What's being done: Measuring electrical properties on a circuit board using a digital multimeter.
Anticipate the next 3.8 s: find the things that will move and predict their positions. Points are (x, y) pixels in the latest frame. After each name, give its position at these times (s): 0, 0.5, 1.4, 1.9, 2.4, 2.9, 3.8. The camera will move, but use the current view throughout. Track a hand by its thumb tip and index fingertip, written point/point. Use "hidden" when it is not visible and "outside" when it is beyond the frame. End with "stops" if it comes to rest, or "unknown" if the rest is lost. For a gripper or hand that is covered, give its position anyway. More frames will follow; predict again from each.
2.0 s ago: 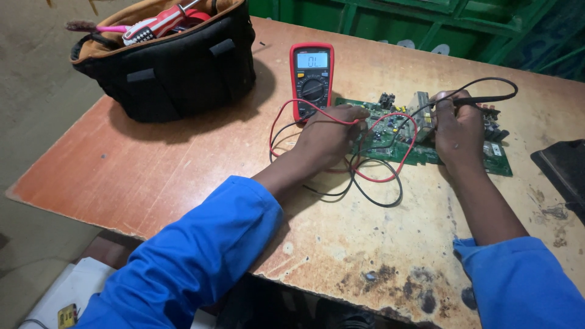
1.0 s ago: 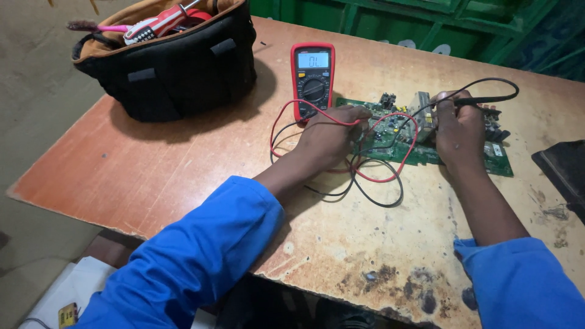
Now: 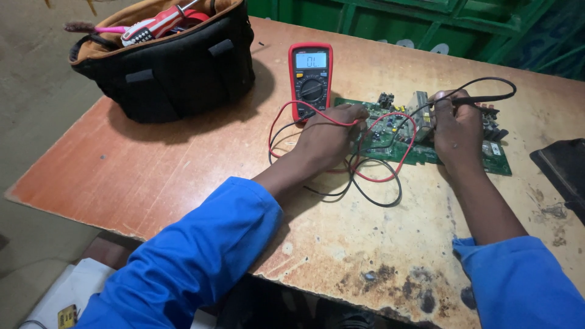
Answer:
left hand: (357, 124)/(367, 117) (357, 124)/(365, 117) (356, 125)/(365, 116) (353, 129)/(365, 117) (351, 135)/(364, 118) (355, 130)/(365, 118) (356, 127)/(365, 116)

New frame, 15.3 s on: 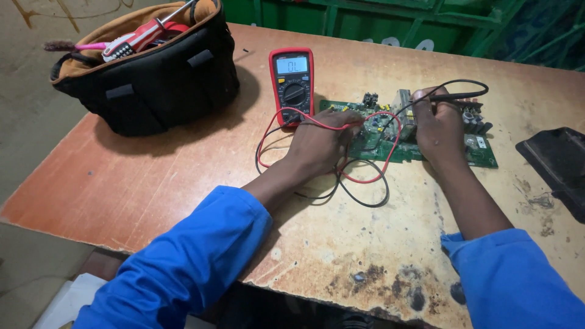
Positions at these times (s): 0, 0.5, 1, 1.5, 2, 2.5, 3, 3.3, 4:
red multimeter probe with lead: (347, 126) (348, 126) (348, 127) (304, 126) (347, 128) stops
black multimeter probe with lead: (441, 98) (441, 97) (441, 98) (402, 94) (442, 99) stops
left hand: (351, 129)/(361, 123) (353, 128)/(362, 121) (349, 131)/(361, 122) (311, 136)/(322, 126) (350, 134)/(364, 121) stops
right hand: (422, 94)/(413, 100) (421, 94)/(414, 101) (420, 96)/(413, 102) (375, 118)/(379, 104) (418, 98)/(414, 100) stops

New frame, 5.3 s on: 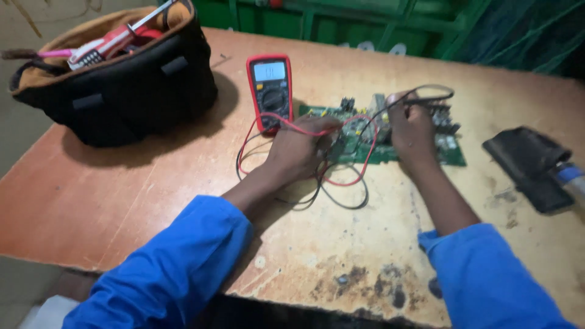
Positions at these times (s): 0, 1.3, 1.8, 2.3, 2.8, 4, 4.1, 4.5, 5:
red multimeter probe with lead: (325, 133) (294, 156) (328, 146) (328, 143) (332, 143) (330, 139) (330, 139) (330, 140) (333, 134)
black multimeter probe with lead: (415, 101) (378, 128) (418, 113) (418, 110) (428, 111) (425, 106) (425, 106) (426, 106) (417, 113)
left hand: (327, 138)/(338, 127) (432, 196)/(451, 163) (334, 157)/(351, 139) (335, 151)/(350, 137) (337, 153)/(350, 136) (330, 147)/(346, 134) (333, 145)/(346, 134) (332, 145)/(345, 135) (337, 143)/(342, 131)
right hand: (395, 100)/(390, 109) (359, 153)/(364, 138) (396, 116)/(391, 114) (398, 114)/(391, 118) (406, 111)/(401, 113) (401, 105)/(396, 116) (401, 106)/(395, 118) (402, 107)/(395, 117) (395, 106)/(383, 105)

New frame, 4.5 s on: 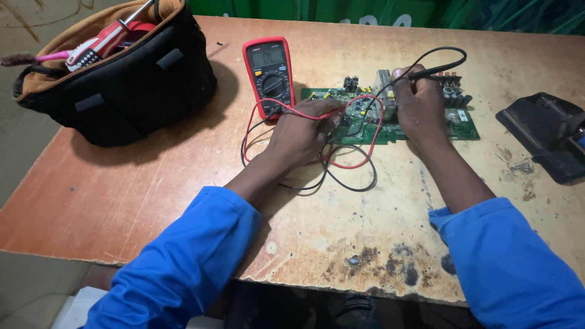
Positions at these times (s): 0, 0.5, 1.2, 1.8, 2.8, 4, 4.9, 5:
red multimeter probe with lead: (329, 114) (331, 108) (344, 106) (350, 94) (345, 91) (321, 93) (329, 105) (329, 105)
black multimeter probe with lead: (423, 74) (412, 81) (363, 118) (369, 111) (371, 110) (398, 85) (387, 95) (384, 96)
left hand: (331, 120)/(344, 109) (335, 117)/(341, 105) (327, 167)/(337, 162) (299, 64)/(313, 71) (355, 100)/(356, 83) (334, 97)/(334, 92) (337, 107)/(341, 100) (337, 107)/(340, 100)
right hand: (399, 77)/(393, 87) (390, 76)/(379, 75) (351, 111)/(341, 107) (355, 97)/(344, 93) (352, 100)/(349, 98) (374, 80)/(377, 71) (364, 96)/(366, 90) (363, 100)/(365, 92)

